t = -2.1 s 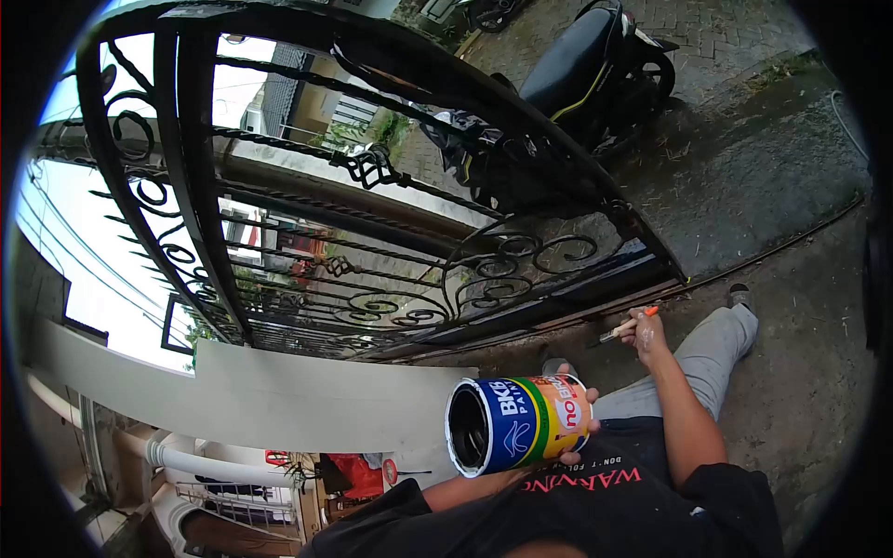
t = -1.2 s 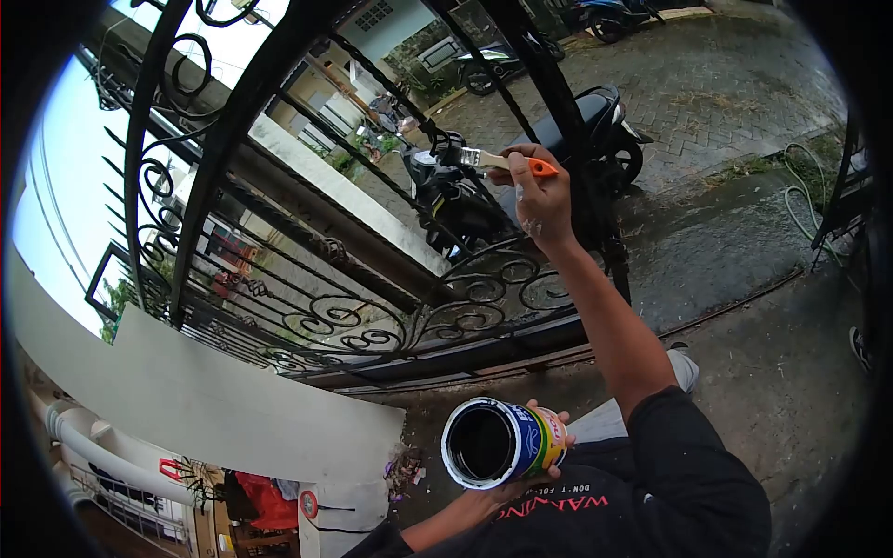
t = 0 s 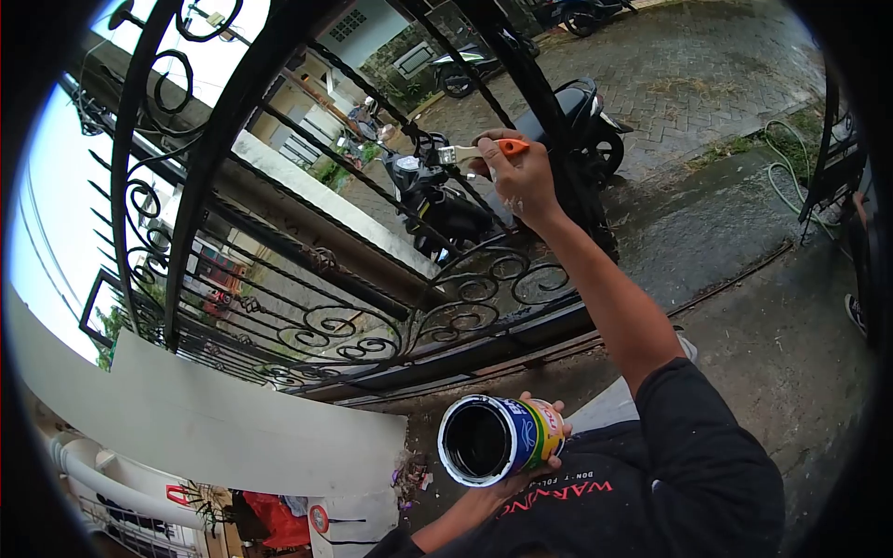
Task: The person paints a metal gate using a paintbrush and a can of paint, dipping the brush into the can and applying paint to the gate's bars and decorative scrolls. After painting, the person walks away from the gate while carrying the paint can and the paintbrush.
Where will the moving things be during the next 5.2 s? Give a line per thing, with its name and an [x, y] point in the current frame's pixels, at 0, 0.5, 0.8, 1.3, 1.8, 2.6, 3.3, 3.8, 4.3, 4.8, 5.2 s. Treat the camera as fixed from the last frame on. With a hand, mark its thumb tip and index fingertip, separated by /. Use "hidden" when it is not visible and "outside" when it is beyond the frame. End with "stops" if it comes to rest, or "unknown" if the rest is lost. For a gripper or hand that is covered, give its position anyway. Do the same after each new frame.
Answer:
open paint can with colorful label: [498, 439] [499, 442] [494, 447] [496, 448] [498, 444] [498, 460] [476, 459] [477, 462] [474, 463] [473, 463] [483, 463]
paintbrush with orange-tipped handle: [477, 152] [481, 142] [487, 153] [464, 135] [418, 106] [345, 145] [363, 147] [360, 146] [363, 158] [363, 150] [387, 174]
left hand: [490, 413]/[524, 397] [488, 419]/[524, 401] [482, 422]/[514, 405] [477, 425]/[513, 413] [455, 437]/[512, 419] [451, 454]/[501, 435] [434, 454]/[480, 435] [435, 457]/[479, 438] [431, 459]/[478, 439] [431, 457]/[474, 436] [438, 456]/[483, 436]
right hand: [481, 141]/[475, 144] [493, 133]/[485, 132] [500, 144]/[491, 143] [486, 132]/[479, 129] [392, 101]/[411, 106] [317, 145]/[346, 135] [347, 151]/[367, 145] [334, 143]/[359, 136] [345, 156]/[367, 152] [343, 154]/[366, 147] [365, 166]/[383, 164]

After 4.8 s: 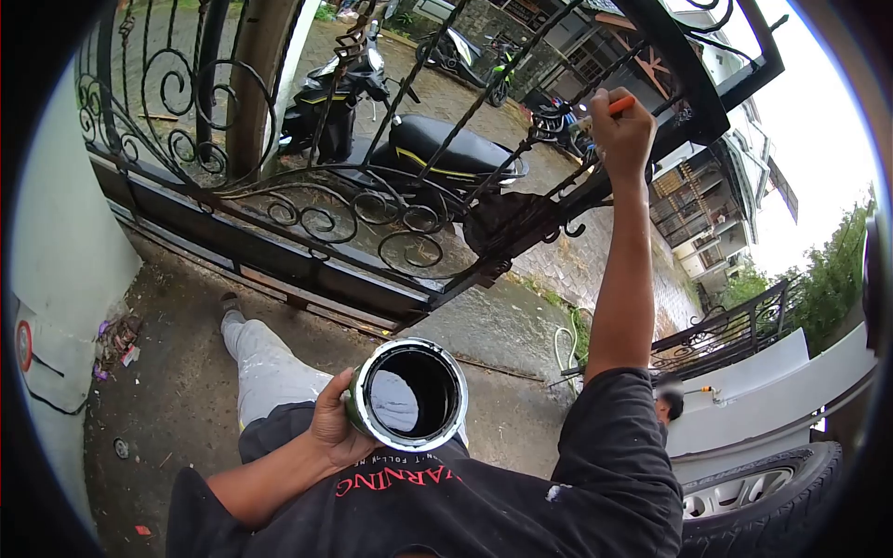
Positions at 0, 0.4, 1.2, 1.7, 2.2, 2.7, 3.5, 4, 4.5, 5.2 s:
open paint can with colorful label: [406, 395] [411, 398] [411, 397] [406, 394] [396, 392] [397, 388] [389, 393] stops
paintbrush with orange-tipped handle: [597, 112] [584, 136] [597, 146] [608, 130] [585, 176] [580, 184] [603, 189] [583, 161] [580, 149] [594, 142]
left hand: [349, 368]/[400, 362] [353, 370]/[406, 366] [357, 372]/[408, 364] [350, 369]/[399, 357] [351, 378]/[414, 371] [365, 365]/[419, 368] [355, 372]/[415, 375] [348, 370]/[410, 372] [338, 368]/[406, 373] [344, 371]/[398, 364]
right hand: [590, 93]/[597, 111] [591, 118]/[588, 128] [611, 126]/[606, 144] [610, 113]/[610, 130] [606, 175]/[596, 177] [605, 188]/[592, 187] [601, 188]/[602, 186] [580, 161]/[581, 154] [576, 149]/[578, 142] [598, 139]/[595, 137]

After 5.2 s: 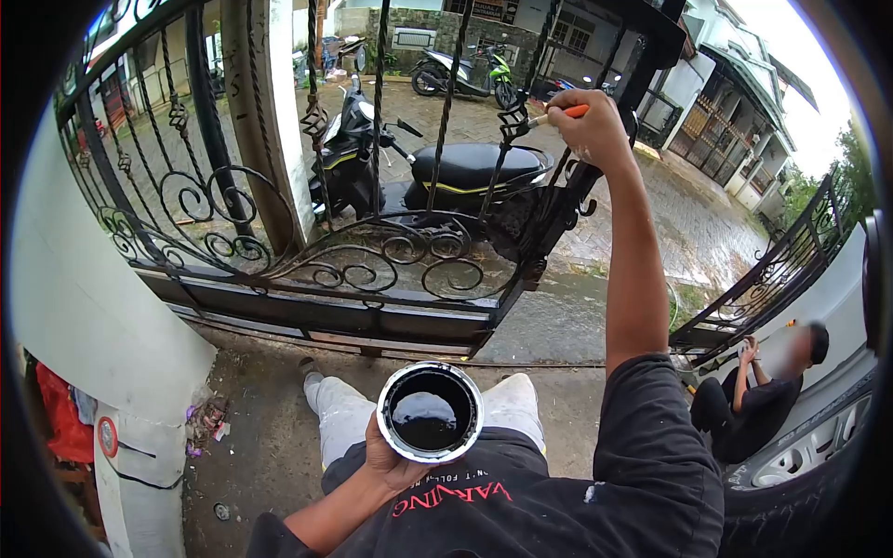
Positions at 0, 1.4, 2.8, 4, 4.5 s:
open paint can with colorful label: [430, 413] [433, 399] [428, 343] [430, 347] [439, 344]
paintbrush with orange-tipped handle: [550, 117] [471, 361] [505, 326] [510, 317] [544, 252]
left hand: [379, 399]/[435, 385] [421, 376]/[476, 378] [372, 344]/[419, 329] [376, 352]/[421, 335] [392, 342]/[439, 330]
right hand: [550, 113]/[550, 111] [488, 344]/[480, 353] [522, 308]/[518, 310] [538, 294]/[532, 300] [578, 259]/[560, 251]

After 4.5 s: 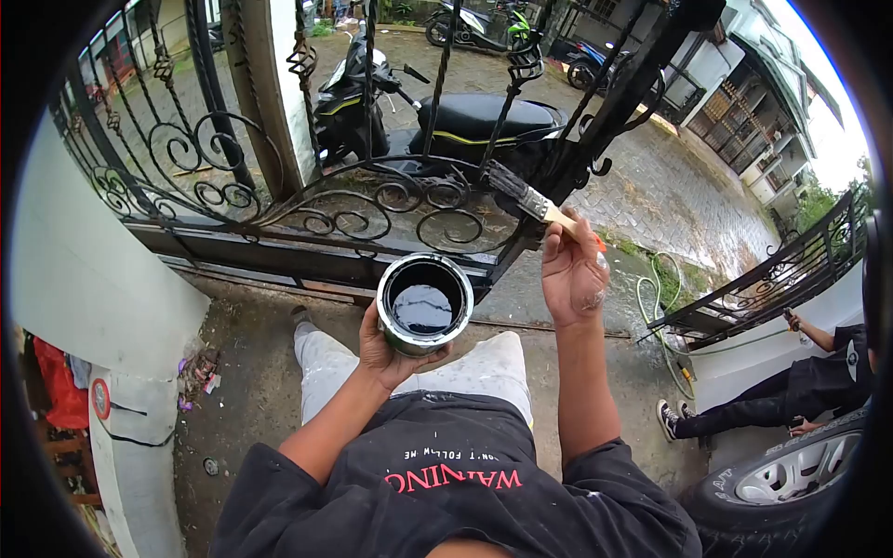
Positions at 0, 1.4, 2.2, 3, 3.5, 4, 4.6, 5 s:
open paint can with colorful label: [424, 304] [396, 330] [392, 331] [396, 315] [398, 330] [378, 343] [391, 334] [395, 330]
paintbrush with orange-tipped handle: [550, 211] [523, 174] [509, 198] [509, 199] [525, 191] [526, 192] [532, 215] [537, 223]
left hand: [371, 299]/[426, 288] [392, 302]/[417, 301] [399, 300]/[421, 305] [391, 288]/[414, 286] [395, 303]/[418, 300] [380, 317]/[402, 314] [390, 305]/[420, 308] [395, 301]/[433, 308]
right hand: [588, 222]/[568, 210] [521, 182]/[525, 176] [505, 208]/[512, 198] [505, 205]/[512, 196] [525, 191]/[531, 188] [526, 186]/[528, 185] [530, 208]/[534, 206] [533, 218]/[538, 214]

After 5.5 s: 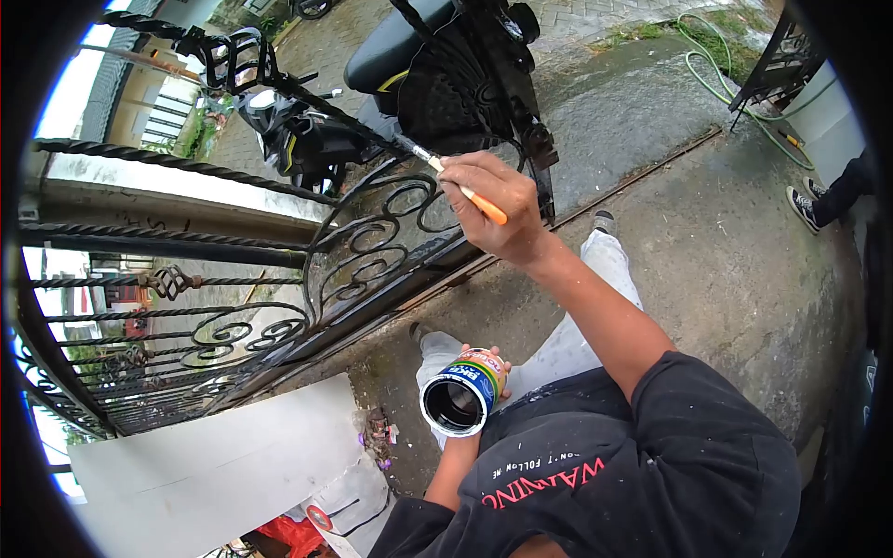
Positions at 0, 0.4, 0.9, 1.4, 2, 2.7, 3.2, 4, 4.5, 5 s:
open paint can with colorful label: [463, 392] [454, 388] [438, 389] [444, 387] [414, 358] [418, 362] [414, 357] [423, 369] [416, 360] [408, 357]
paintbrush with orange-tipped handle: [451, 177] [443, 164] [462, 155] [472, 156] [491, 142] [493, 153] [497, 134] [494, 72] [473, 85] [467, 94]
left hand: [446, 370]/[463, 343] [439, 362]/[456, 337] [423, 363]/[436, 330] [430, 350]/[442, 316] [402, 316]/[419, 282] [406, 324]/[424, 289] [406, 318]/[430, 285] [406, 340]/[435, 305] [402, 331]/[416, 301] [392, 331]/[404, 299]
right hand: [444, 189]/[444, 181] [442, 166]/[444, 162] [465, 153]/[462, 154] [476, 158]/[475, 150] [494, 152]/[494, 138] [497, 179]/[496, 148] [493, 150]/[495, 130] [491, 66]/[485, 63] [485, 76]/[464, 76] [490, 79]/[473, 75]

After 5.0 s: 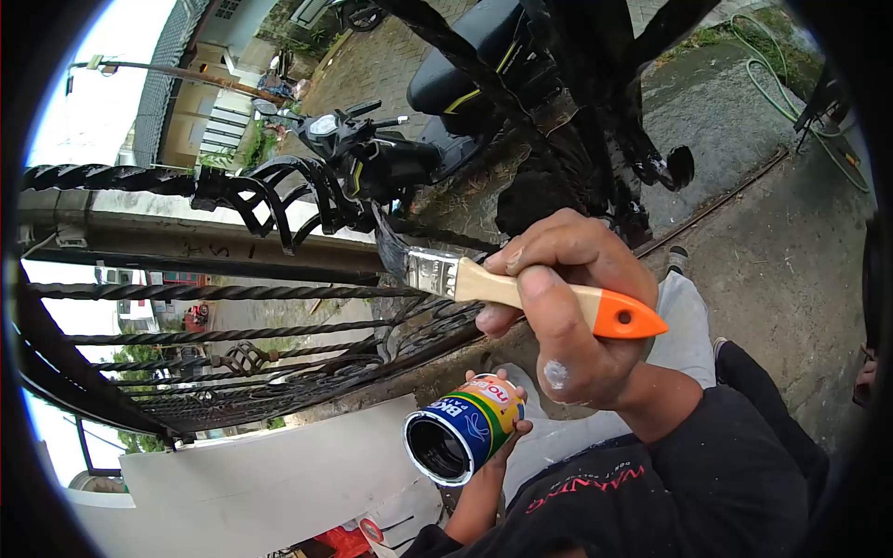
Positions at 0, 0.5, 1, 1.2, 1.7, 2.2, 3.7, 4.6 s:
open paint can with colorful label: [465, 428] [461, 432] [459, 436] [471, 436] [437, 391] [443, 388] [473, 464] [520, 442]
paintbrush with orange-tipped handle: [513, 289] [515, 269] [527, 320] [548, 266] [546, 275] [567, 282] [513, 303] [492, 335]
left hand: [453, 404]/[466, 375] [452, 406]/[466, 377] [458, 404]/[483, 376] [463, 403]/[479, 372] [429, 392]/[448, 342] [441, 381]/[456, 329] [460, 454]/[478, 420] [482, 447]/[513, 415]
right hand: [541, 265]/[522, 256] [522, 278]/[525, 259] [531, 329]/[528, 316] [548, 271]/[550, 259] [537, 303]/[544, 282] [561, 308]/[568, 285] [512, 320]/[512, 311] [488, 335]/[487, 327]

